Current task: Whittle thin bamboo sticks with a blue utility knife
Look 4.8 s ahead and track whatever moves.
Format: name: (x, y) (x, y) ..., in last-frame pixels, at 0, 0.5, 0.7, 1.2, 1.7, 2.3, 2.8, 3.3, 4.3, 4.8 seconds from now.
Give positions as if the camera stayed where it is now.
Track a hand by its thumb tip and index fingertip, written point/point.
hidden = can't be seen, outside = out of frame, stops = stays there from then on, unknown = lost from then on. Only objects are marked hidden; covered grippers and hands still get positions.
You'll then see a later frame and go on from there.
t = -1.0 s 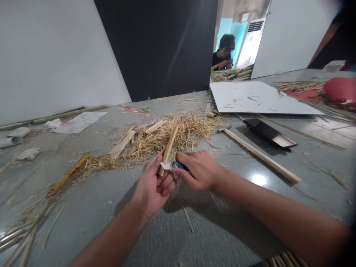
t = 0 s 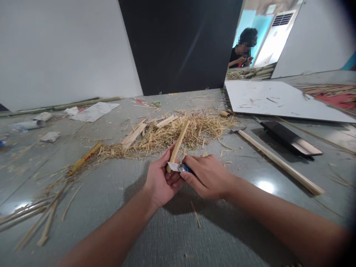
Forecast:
short flat bamboo strip: (177, 146) (181, 148) (181, 147) (181, 146) (180, 147) (180, 147) (182, 147) (182, 147) (178, 145) (172, 139)
blue utility knife: (187, 169) (189, 170) (189, 169) (190, 167) (191, 164) (196, 156) (189, 171) (192, 165) (210, 133) (197, 148)
left hand: (171, 151)/(177, 143) (175, 150)/(179, 145) (175, 150)/(181, 144) (174, 151)/(181, 146) (174, 150)/(181, 147) (175, 151)/(180, 150) (175, 150)/(178, 146) (176, 151)/(182, 145) (175, 149)/(175, 139) (174, 150)/(166, 134)
right hand: (181, 175)/(185, 170) (183, 175)/(188, 170) (184, 174)/(189, 168) (183, 172)/(189, 165) (183, 168)/(190, 162) (189, 159)/(194, 156) (183, 175)/(189, 172) (185, 170)/(190, 165) (202, 138)/(209, 135) (192, 154)/(188, 142)

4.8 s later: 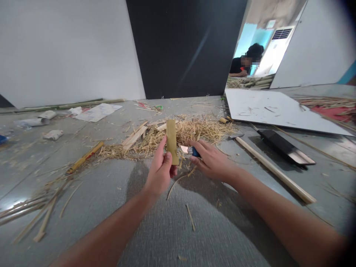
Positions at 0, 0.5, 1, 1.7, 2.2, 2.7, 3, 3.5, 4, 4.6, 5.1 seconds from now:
short flat bamboo strip: (172, 142) (178, 145) (180, 149) (183, 149) (177, 155) (168, 151) (160, 145) (169, 149) (173, 154) (177, 155) (176, 157)
blue utility knife: (195, 152) (189, 164) (191, 163) (221, 130) (206, 153) (193, 166) (204, 150) (194, 146) (191, 149) (193, 149) (194, 152)
left hand: (173, 153)/(166, 137) (172, 151)/(175, 140) (174, 152)/(181, 145) (176, 153)/(180, 142) (166, 148)/(178, 146) (164, 146)/(167, 152) (162, 143)/(166, 150) (172, 151)/(173, 155) (176, 153)/(179, 155) (178, 154)/(184, 155) (176, 154)/(177, 146)
right hand: (190, 157)/(187, 145) (185, 170)/(185, 165) (183, 169)/(188, 163) (212, 131)/(216, 132) (202, 153)/(197, 145) (186, 169)/(187, 165) (194, 153)/(197, 146) (189, 149)/(186, 143) (186, 151)/(185, 146) (189, 151)/(187, 149) (190, 153)/(191, 154)

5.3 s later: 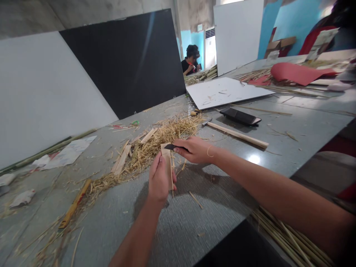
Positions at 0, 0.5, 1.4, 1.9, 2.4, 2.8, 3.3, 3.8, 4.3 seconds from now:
short flat bamboo strip: (166, 159) (167, 159) (165, 154) (158, 156) (171, 150) (166, 156) (153, 152) (156, 150) (158, 149)
blue utility knife: (179, 148) (179, 151) (183, 143) (182, 147) (191, 138) (184, 142) (168, 162) (169, 167) (170, 166)
left hand: (164, 156)/(166, 151) (160, 155)/(165, 150) (163, 155)/(159, 149) (161, 156)/(154, 154) (157, 158)/(165, 155) (162, 157)/(170, 166) (152, 155)/(161, 151) (152, 154)/(162, 149) (158, 154)/(159, 147)
right hand: (175, 151)/(177, 152) (176, 153)/(177, 154) (174, 148)/(177, 142) (175, 153)/(181, 148) (180, 142)/(182, 135) (174, 148)/(174, 132) (166, 167)/(160, 163) (164, 172)/(165, 168) (165, 168)/(169, 166)

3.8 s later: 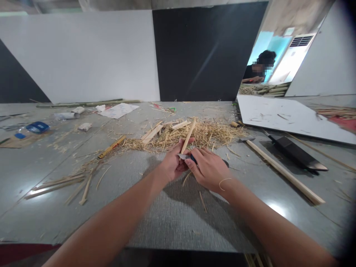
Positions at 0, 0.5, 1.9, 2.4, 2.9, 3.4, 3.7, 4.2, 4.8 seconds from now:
short flat bamboo strip: (187, 139) (190, 138) (192, 138) (193, 140) (193, 141) (181, 136) (190, 137) (197, 142) (194, 141)
blue utility knife: (193, 159) (194, 158) (199, 154) (199, 153) (201, 151) (231, 137) (204, 155) (207, 157) (200, 155)
left hand: (184, 140)/(193, 140) (190, 142)/(192, 137) (189, 144)/(193, 147) (188, 147)/(185, 153) (189, 146)/(192, 146) (180, 138)/(185, 137) (187, 141)/(190, 137) (193, 146)/(198, 141) (188, 144)/(191, 148)
right hand: (187, 160)/(188, 158) (190, 158)/(192, 158) (193, 154)/(196, 151) (193, 154)/(195, 148) (195, 152)/(199, 147) (220, 134)/(224, 138) (191, 153)/(194, 150) (195, 152)/(193, 156) (193, 156)/(194, 152)

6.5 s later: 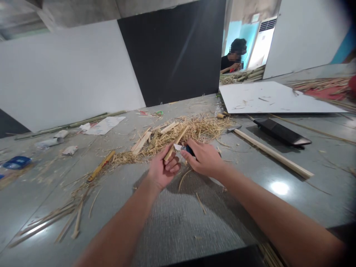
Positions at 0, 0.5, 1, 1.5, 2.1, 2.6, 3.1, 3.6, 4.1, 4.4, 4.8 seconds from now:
short flat bamboo strip: (176, 143) (181, 144) (182, 149) (180, 146) (180, 145) (182, 148) (187, 150) (189, 151) (188, 150) (186, 149) (188, 151)
blue utility knife: (189, 150) (190, 151) (193, 149) (191, 150) (190, 157) (212, 129) (191, 163) (212, 129) (192, 163) (196, 155) (204, 140)
left hand: (170, 147)/(172, 149) (185, 162)/(183, 158) (186, 158)/(184, 162) (181, 152)/(184, 163) (178, 156)/(178, 159) (181, 155)/(179, 162) (184, 164)/(182, 166) (185, 160)/(183, 166) (185, 162)/(183, 164) (184, 159)/(182, 163) (187, 158)/(184, 164)
right hand: (181, 151)/(186, 149) (183, 153)/(184, 148) (186, 150)/(189, 150) (184, 151)/(188, 152) (183, 159)/(188, 160) (205, 131)/(209, 133) (190, 165)/(192, 167) (207, 133)/(211, 137) (189, 165)/(192, 165) (193, 154)/(197, 155) (199, 141)/(203, 143)

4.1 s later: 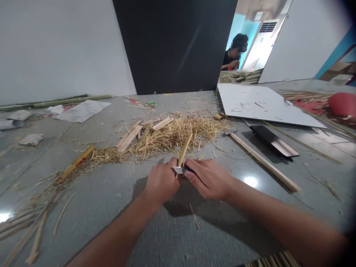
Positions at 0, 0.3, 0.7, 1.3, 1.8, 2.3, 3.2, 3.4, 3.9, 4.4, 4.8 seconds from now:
blue utility knife: (189, 171) (193, 162) (203, 144) (208, 141) (188, 169) (191, 158) (188, 167) (193, 160) (216, 133) (190, 165) (202, 146)
left hand: (180, 168)/(177, 169) (179, 165)/(176, 168) (183, 164)/(178, 169) (177, 161)/(172, 167) (178, 164)/(176, 168) (178, 161)/(176, 166) (179, 165)/(178, 168) (179, 163)/(178, 167) (184, 166)/(180, 173) (180, 166)/(181, 168) (184, 166)/(180, 173)
right hand: (186, 175)/(188, 174) (191, 161)/(194, 161) (198, 146)/(201, 147) (204, 142)/(204, 144) (185, 172)/(187, 170) (189, 156)/(193, 155) (185, 172)/(188, 169) (188, 166)/(191, 162) (212, 133)/(213, 138) (186, 171)/(189, 169) (198, 148)/(202, 149)

